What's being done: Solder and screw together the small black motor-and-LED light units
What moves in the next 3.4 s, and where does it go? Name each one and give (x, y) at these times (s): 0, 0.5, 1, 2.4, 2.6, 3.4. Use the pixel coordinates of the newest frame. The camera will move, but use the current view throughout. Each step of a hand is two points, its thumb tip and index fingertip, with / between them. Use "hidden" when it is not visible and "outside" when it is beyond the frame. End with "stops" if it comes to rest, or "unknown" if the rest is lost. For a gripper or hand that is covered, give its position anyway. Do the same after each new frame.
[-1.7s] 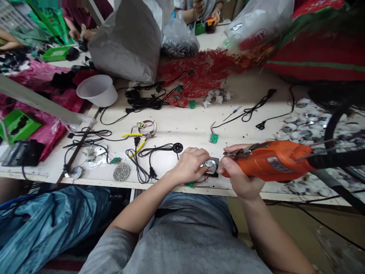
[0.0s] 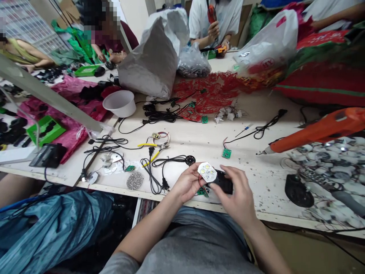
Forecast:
orange electric screwdriver: (319, 131) (319, 131) (319, 131) (319, 131) (319, 131) outside
motor and white LED unit with wiring: (207, 172) (208, 173) (208, 173) (222, 180) stops
left hand: (206, 176)/(206, 165) (206, 181)/(204, 167) (206, 182)/(205, 168) (191, 164)/(190, 155) (190, 163)/(190, 155) (195, 160)/(188, 155)
right hand: (213, 181)/(220, 167) (210, 178)/(210, 168) (210, 179)/(210, 167) (225, 189)/(224, 173) (227, 188)/(225, 173) (296, 146)/(323, 141)

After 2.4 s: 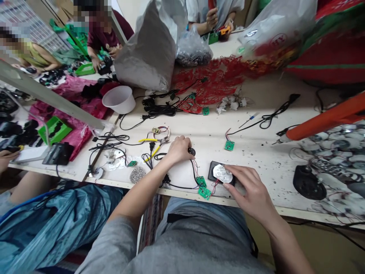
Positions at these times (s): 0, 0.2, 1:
orange electric screwdriver: (328, 119) (328, 119) outside
right hand: (226, 182)/(224, 166) (227, 181)/(226, 166) (305, 134)/(339, 127)

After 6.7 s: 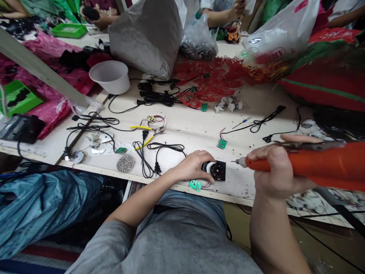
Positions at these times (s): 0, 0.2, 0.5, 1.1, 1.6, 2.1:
orange electric screwdriver: (311, 164) (299, 137) (348, 134) stops
motor and white LED unit with wiring: (212, 169) (212, 169) (214, 165) (234, 157) (227, 145) (199, 136)
black perforated disc: (217, 170) (216, 169) (215, 163) (236, 153) (227, 141) hidden
left hand: (215, 185)/(216, 165) (215, 185)/(214, 164) (214, 180)/(214, 162) (192, 165)/(196, 163) (188, 136)/(187, 137) (168, 104)/(164, 108)
right hand: (270, 144)/(280, 139) (264, 135)/(277, 131) (233, 171)/(241, 159) (233, 163)/(239, 153) (224, 148)/(229, 143) (203, 136)/(201, 133)

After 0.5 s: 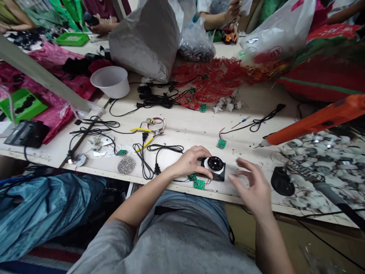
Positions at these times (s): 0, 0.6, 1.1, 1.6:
motor and white LED unit with wiring: (213, 165) (233, 156) (225, 144) (197, 136)
black perforated disc: (215, 163) (235, 152) (226, 140) hidden
left hand: (214, 180)/(214, 161) (192, 166)/(196, 163) (186, 136)/(186, 137) (162, 106)/(161, 110)
right hand: (232, 170)/(241, 158) (232, 162)/(238, 152) (223, 147)/(229, 142) (201, 136)/(200, 133)

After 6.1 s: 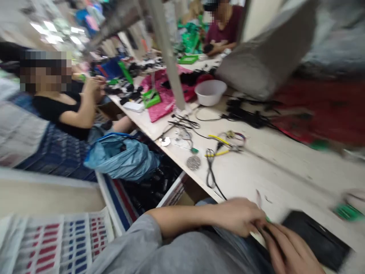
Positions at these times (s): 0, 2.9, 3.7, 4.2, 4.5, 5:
left hand: (255, 232)/(258, 233) (255, 237)/(259, 234) (259, 237)/(259, 236) (256, 232)/(257, 233) (260, 227)/(259, 229) (262, 222)/(260, 221)

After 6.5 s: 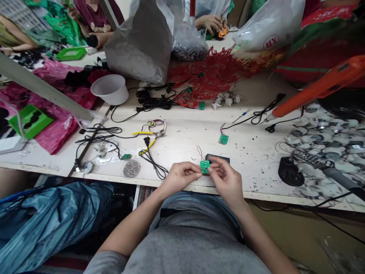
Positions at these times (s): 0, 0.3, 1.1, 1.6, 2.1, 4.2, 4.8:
green circuit board with black power cord: (205, 167) (210, 166) (212, 165) (213, 163) (217, 164) (271, 181) (264, 184)
black and gray soldering iron: (341, 179) (341, 179) (341, 179) (341, 179) (341, 179) hidden (341, 241)
left hand: (204, 176)/(201, 174) (208, 173)/(206, 172) (208, 172)/(211, 173) (209, 170)/(209, 171) (215, 165)/(213, 167) (270, 168)/(271, 172) (266, 171)/(268, 175)
right hand: (209, 166)/(209, 158) (215, 167)/(214, 160) (218, 165)/(212, 158) (217, 169)/(213, 167) (233, 164)/(228, 163) unknown

